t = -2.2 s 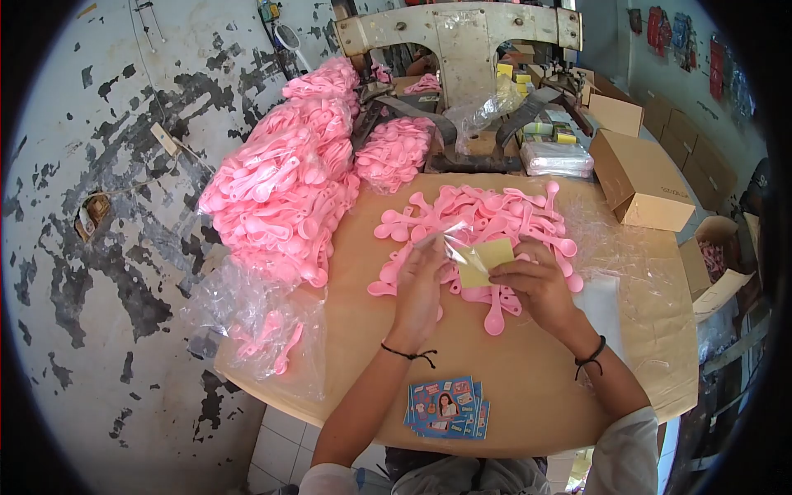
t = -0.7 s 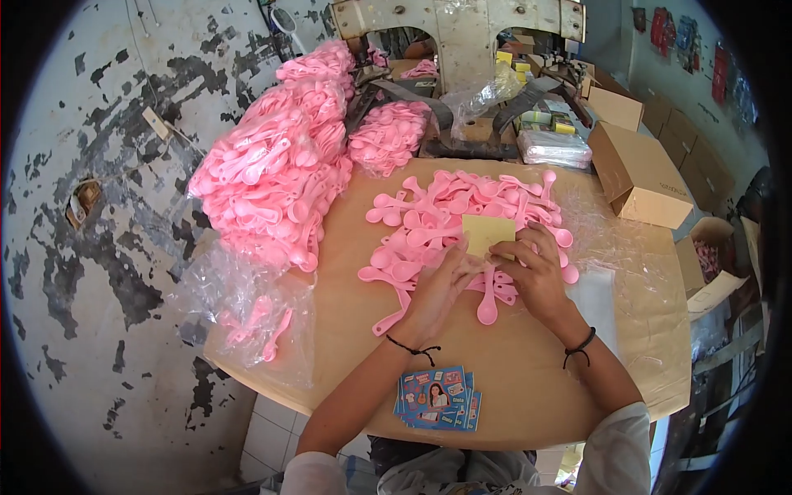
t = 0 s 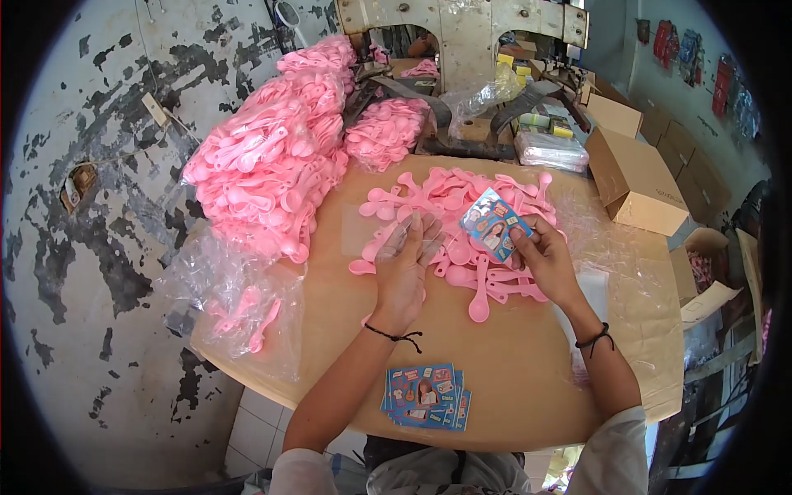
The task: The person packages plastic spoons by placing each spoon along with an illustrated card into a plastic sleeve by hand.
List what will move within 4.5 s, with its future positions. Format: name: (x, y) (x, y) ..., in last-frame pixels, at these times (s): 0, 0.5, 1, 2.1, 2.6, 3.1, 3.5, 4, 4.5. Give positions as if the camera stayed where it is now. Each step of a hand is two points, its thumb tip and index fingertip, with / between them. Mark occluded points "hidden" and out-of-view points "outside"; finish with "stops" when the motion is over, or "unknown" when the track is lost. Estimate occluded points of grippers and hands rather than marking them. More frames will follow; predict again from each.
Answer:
blue illustrated card with yellow back: (495, 225) (482, 256) (470, 252) (382, 232) (438, 257) (468, 290) (493, 317) stops
clear plastic sleeve: (394, 231) (395, 229) (432, 240) (399, 234) (452, 257) (575, 291) (494, 305) stops
pink plastic spoon: hidden hidden hidden (507, 245) (496, 263) (574, 291) (499, 282) (504, 284) (506, 290)
left hand: (414, 221)/(422, 214) (431, 228)/(437, 216) (462, 239)/(471, 239) (401, 221)/(415, 202) (451, 246)/(479, 233) (508, 300)/(490, 242) (516, 303)/(526, 281) (481, 258)/(489, 250) (487, 267)/(497, 259)
right hand: (512, 235)/(508, 231) (502, 262)/(498, 262) (492, 256)/(483, 257) (517, 250)/(511, 245) (513, 265)/(512, 262) (588, 252)/(594, 256) (528, 242)/(526, 226) (524, 258)/(519, 245) (503, 264)/(502, 250)

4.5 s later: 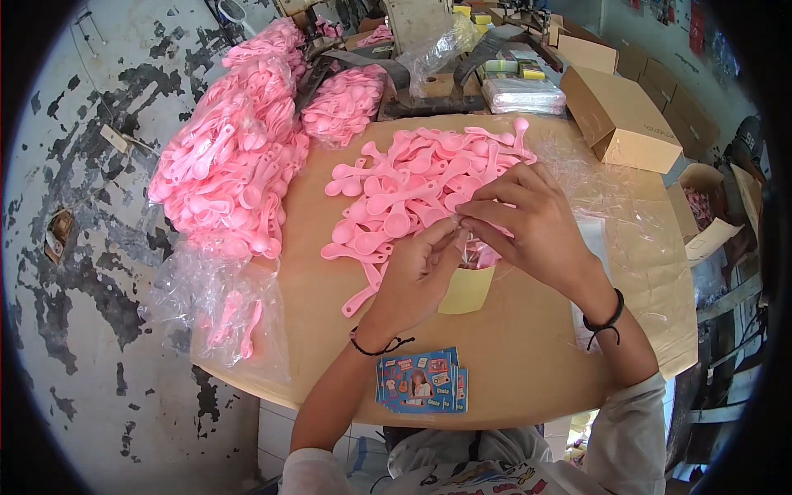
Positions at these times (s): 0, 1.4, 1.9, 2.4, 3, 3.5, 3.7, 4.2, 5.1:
blue illustrated card with yellow back: (467, 290) (467, 283) (481, 287) (493, 290) (475, 266) (445, 267) (449, 269) (452, 278) (462, 275)
clear plastic sleeve: (469, 272) (471, 262) (512, 237) (497, 277) (475, 250) (447, 251) (451, 252) (451, 270) (462, 264)
pink plastic spoon: (485, 257) (483, 247) (512, 237) (507, 255) (483, 221) (460, 223) (465, 225) (459, 230) (471, 229)
left hand: (458, 234)/(469, 223) (460, 232)/(461, 204) (496, 267)/(491, 215) (487, 269)/(492, 260) (460, 232)/(471, 217) (426, 213)/(445, 195) (433, 218)/(453, 201) (427, 224)/(445, 206) (451, 262)/(441, 235)
right hand: (476, 229)/(472, 213) (544, 170)/(531, 155) (538, 206)/(525, 197) (618, 231)/(606, 222) (484, 230)/(474, 208) (470, 223)/(460, 206) (470, 222)/(462, 207) (481, 223)/(460, 209) (482, 231)/(475, 215)

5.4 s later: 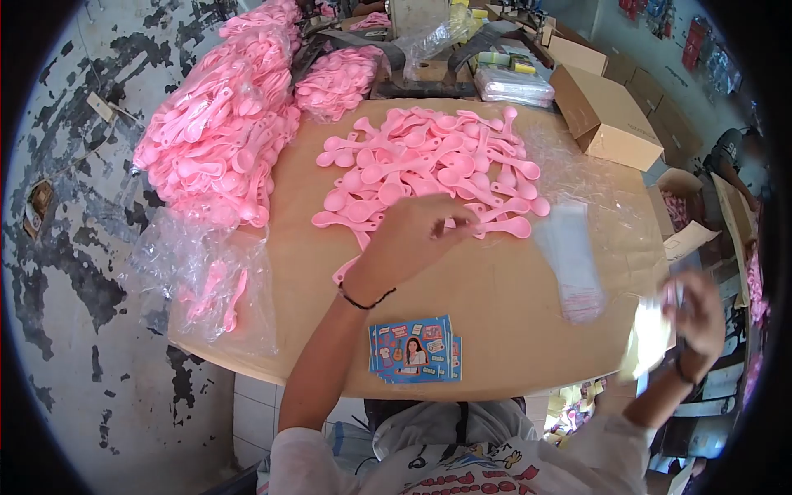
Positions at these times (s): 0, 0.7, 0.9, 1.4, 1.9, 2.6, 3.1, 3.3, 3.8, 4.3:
clear plastic sleeve: hidden hidden hidden hidden hidden (573, 260) (573, 260) (573, 260) (578, 260) (435, 205)
left hand: (466, 229)/(469, 221) (457, 253)/(467, 237) (444, 248)/(454, 232) (443, 248)/(450, 239) (438, 241)/(443, 228) (442, 246)/(444, 237) (448, 249)/(452, 238) (457, 255)/(462, 242) (464, 261)/(468, 247) (419, 186)/(439, 176)
right hand: (663, 314)/(666, 285) (513, 253)/(508, 240) (501, 256)/(500, 250) (559, 329)/(555, 321) (594, 313)/(585, 303) (622, 343)/(617, 333) (624, 253)/(624, 225) (586, 279)/(594, 265) (593, 268)/(593, 259) (462, 215)/(466, 192)

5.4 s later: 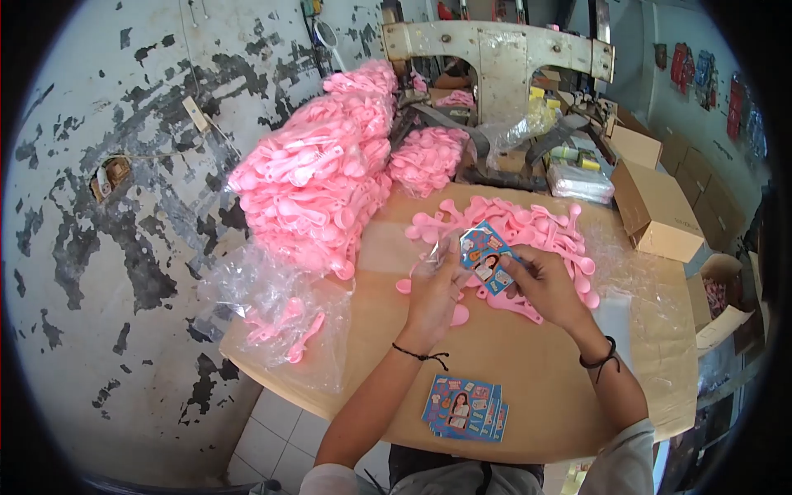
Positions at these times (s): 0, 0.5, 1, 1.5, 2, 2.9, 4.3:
clear plastic sleeve: (415, 250) (424, 238) (444, 272) (385, 246) (436, 257) (530, 268) (500, 312)
blue illustrated card with yellow back: (490, 257) (463, 259) (426, 264) (372, 244) (422, 256) hidden (496, 325)
pink plastic spoon: hidden hidden hidden (445, 290) (473, 255) (532, 267) (513, 291)
left hand: (452, 245)/(464, 239) (474, 255)/(476, 246) (459, 277)/(465, 255) (373, 229)/(383, 204) (414, 243)/(436, 219) (533, 301)/(509, 236) (498, 279)/(507, 270)
right hand: (504, 265)/(497, 263) (486, 263)/(478, 262) (469, 284)/(463, 282) (473, 295)/(471, 282) (499, 252)/(492, 251) (556, 243)/(555, 238) (514, 269)/(513, 260)

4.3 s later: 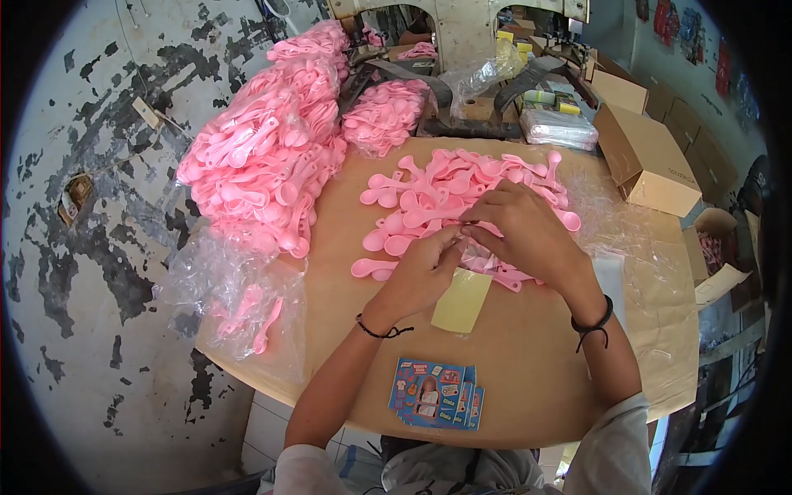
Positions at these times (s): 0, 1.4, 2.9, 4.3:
clear plastic sleeve: (467, 285) (469, 266) (447, 270) hidden
blue illustrated card with yellow back: (462, 301) (467, 280) (446, 276) hidden
pink plastic spoon: (478, 260) (466, 239) (458, 241) hidden
left hand: (460, 247)/(471, 235) (449, 219)/(467, 218) (433, 243)/(434, 240) (509, 299)/(521, 295)
right hand: (476, 234)/(474, 223) (474, 245)/(471, 227) (484, 241)/(472, 242) (610, 300)/(612, 288)

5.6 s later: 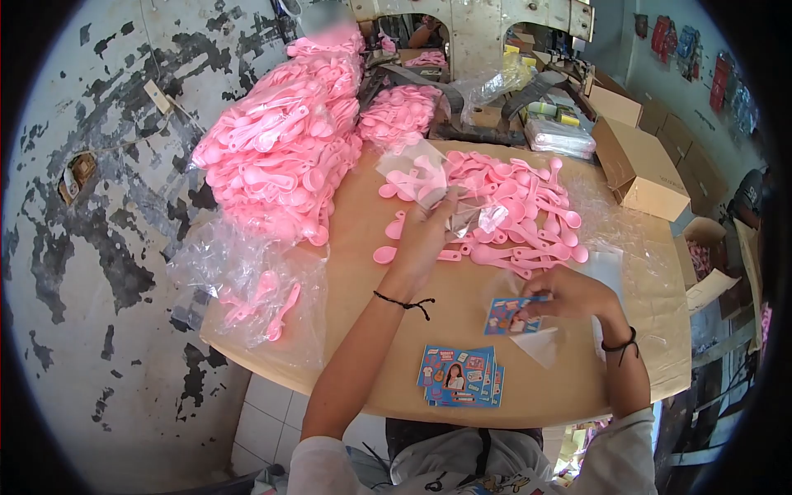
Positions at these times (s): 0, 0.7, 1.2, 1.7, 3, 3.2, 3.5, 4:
clear plastic sleeve: (433, 188) (406, 186) (451, 185) (478, 237) (550, 232) (514, 247) (512, 262) (509, 276)
clear plastic sleeve: (532, 337) (543, 312) stops
blue illustrated card with yellow back: (516, 314) (491, 211) (485, 216) (452, 228) (500, 258) (508, 262) (509, 277) (506, 290)
pink plastic spoon: hidden hidden hidden hidden (549, 230) (518, 237) (517, 246) (517, 261)
left hand: (455, 193)/(467, 192) (444, 185)/(452, 181) (484, 208)/(490, 207) (492, 241)/(497, 216) (514, 245)/(489, 186) (531, 258)/(523, 216) (503, 231)/(511, 225) (508, 245)/(519, 235)
right hand: (524, 316)/(523, 306) (501, 224)/(493, 224) (501, 230)/(494, 230) (498, 246)/(495, 249) (564, 207)/(565, 210) (534, 210)/(535, 213) (528, 223)/(522, 217) (516, 232)/(514, 221)

